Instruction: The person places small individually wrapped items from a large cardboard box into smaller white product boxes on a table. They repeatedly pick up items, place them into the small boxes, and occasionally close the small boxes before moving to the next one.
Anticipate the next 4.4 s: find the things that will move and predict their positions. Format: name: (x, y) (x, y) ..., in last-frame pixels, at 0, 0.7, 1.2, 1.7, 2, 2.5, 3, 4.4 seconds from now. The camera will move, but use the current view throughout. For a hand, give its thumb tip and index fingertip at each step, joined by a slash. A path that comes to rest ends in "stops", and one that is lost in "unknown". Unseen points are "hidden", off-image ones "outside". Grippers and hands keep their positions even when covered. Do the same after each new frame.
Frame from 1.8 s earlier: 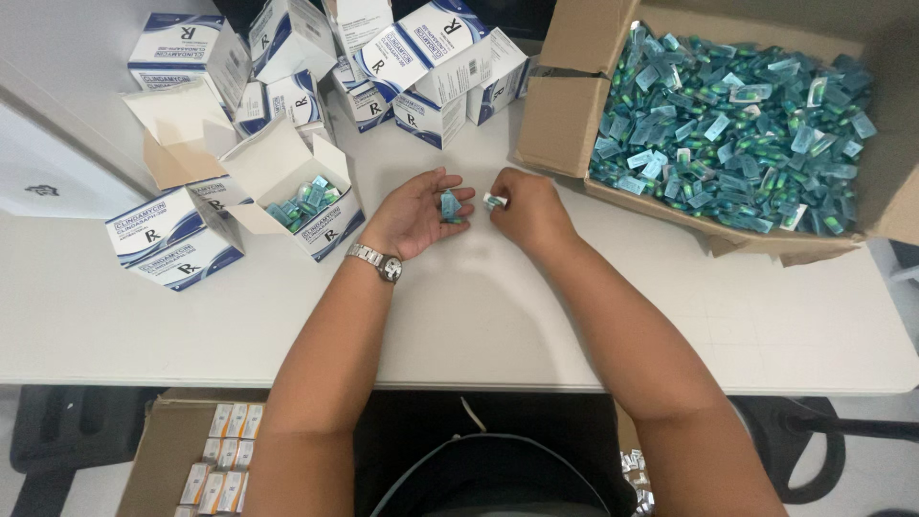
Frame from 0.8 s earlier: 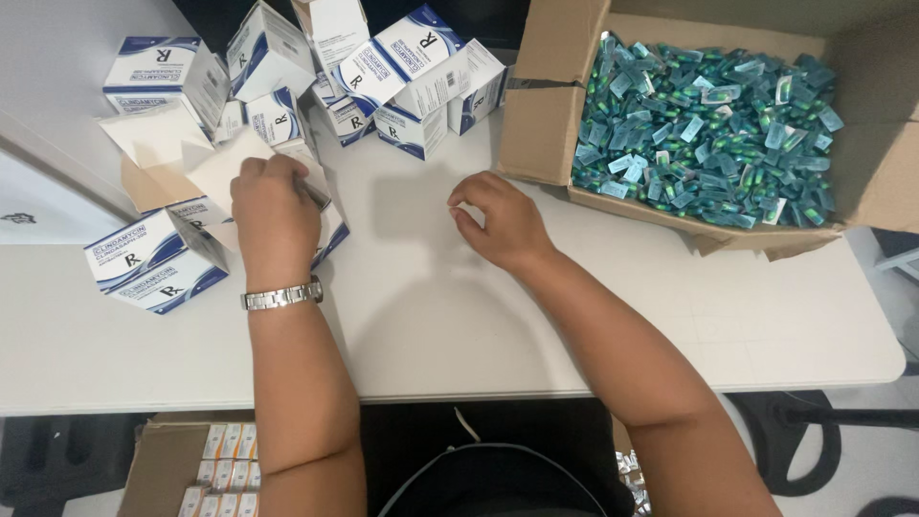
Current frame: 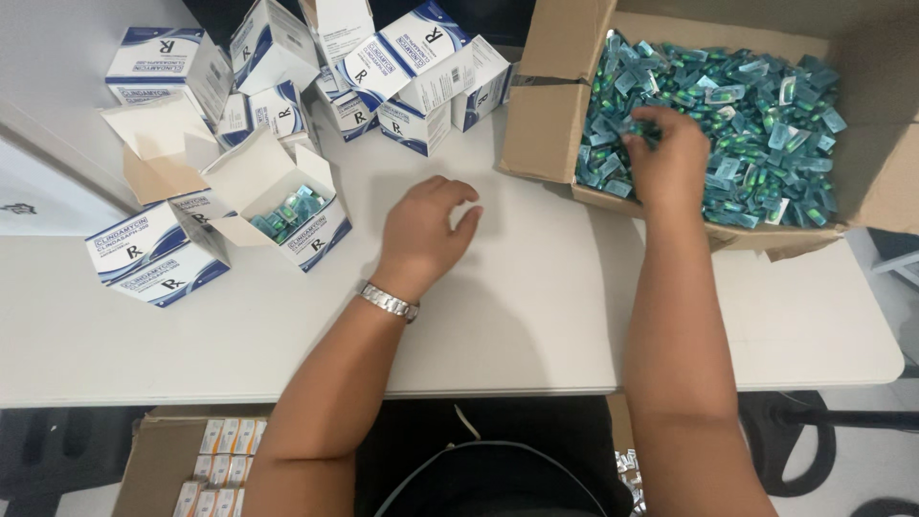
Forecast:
bunch of teal capsule blisters: (640, 131) (503, 189) (478, 234) (474, 233) (472, 231) (375, 168) hidden hidden
left hand: (475, 209)/(471, 198) (466, 190)/(511, 200) (459, 196)/(501, 209) (452, 194)/(496, 208) (456, 196)/(491, 209) (384, 158)/(384, 142) (297, 184)/(299, 181) (449, 195)/(486, 202)
right hand: (627, 136)/(640, 111) (508, 190)/(494, 179) (496, 190)/(489, 190) (502, 177)/(490, 182) (478, 216)/(466, 205) (558, 148)/(554, 132) (601, 180)/(623, 122) (462, 224)/(453, 207)

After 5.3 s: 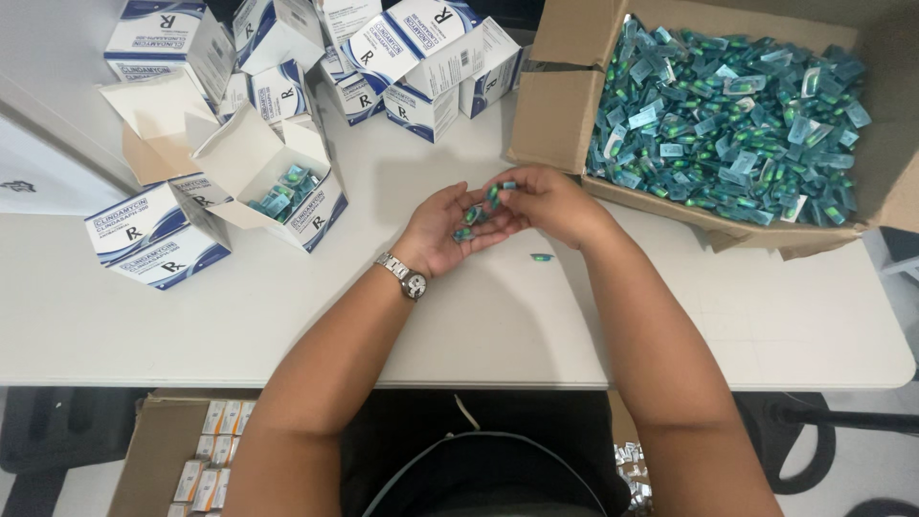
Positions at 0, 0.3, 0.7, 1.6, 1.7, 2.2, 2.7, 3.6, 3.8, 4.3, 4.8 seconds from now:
bunch of teal capsule blisters: (475, 215) (473, 220) (466, 216) (275, 136) hidden hidden hidden hidden hidden hidden hidden
bunch of teal capsule blisters: hidden hidden hidden hidden hidden (631, 152) (619, 138) (476, 220) (475, 220) (484, 229) (395, 162)
single teal capsule blister: hidden hidden hidden hidden hidden hidden hidden hidden (645, 145) (565, 150) hidden
left hand: (460, 185)/(498, 196) (462, 187)/(501, 195) (459, 197)/(488, 182) (288, 141)/(288, 120) (283, 149)/(288, 132) (318, 146)/(307, 128) (486, 195)/(532, 214) (459, 196)/(501, 192) (462, 194)/(502, 191) (473, 200)/(510, 203) (383, 136)/(398, 139)
right hand: (500, 195)/(487, 190) (507, 194)/(496, 193) (536, 262)/(536, 236) (610, 135)/(623, 130) (647, 125)/(661, 116) (612, 171)/(626, 140) (602, 145)/(609, 128) (629, 156)/(642, 120) (632, 162)/(639, 136) (554, 166)/(562, 132) (607, 131)/(616, 106)

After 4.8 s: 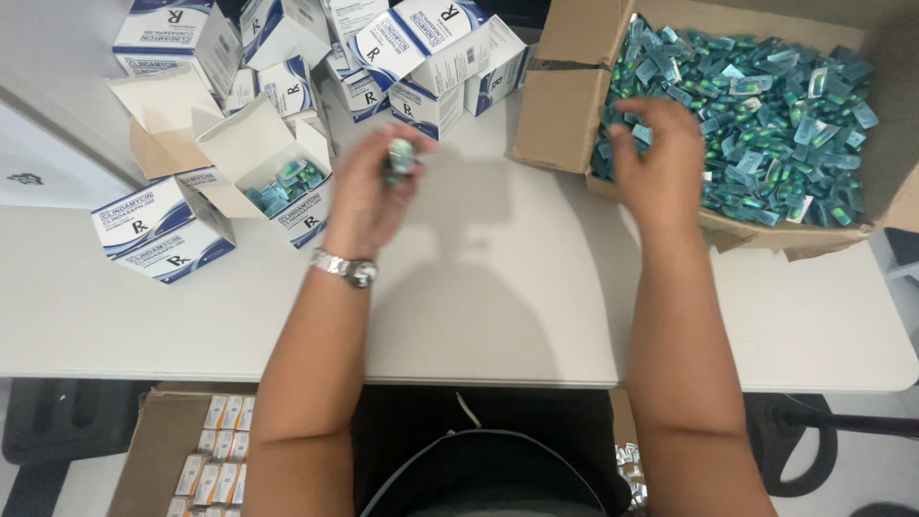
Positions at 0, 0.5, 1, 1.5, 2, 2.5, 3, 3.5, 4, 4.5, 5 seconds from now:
bunch of teal capsule blisters: hidden hidden (658, 141) (661, 124) (498, 220) (494, 222) (484, 219) stops
single teal capsule blister: hidden hidden hidden hidden hidden (516, 180) (530, 166) (525, 167) (510, 174) stops
left hand: (388, 133)/(403, 136) (284, 145)/(283, 140) (280, 134)/(275, 110) (497, 195)/(512, 203) (477, 190)/(519, 206) (477, 195)/(513, 211) (470, 190)/(505, 196) (476, 198)/(505, 196) stops
right hand: (613, 131)/(623, 106) (618, 174)/(642, 134) (640, 150)/(648, 126) (644, 126)/(656, 109) (499, 229)/(494, 211) (517, 195)/(510, 184) (526, 181)/(530, 172) (515, 179)/(522, 174) (504, 188)/(510, 182) (504, 181)/(511, 173) (501, 183)/(509, 173)

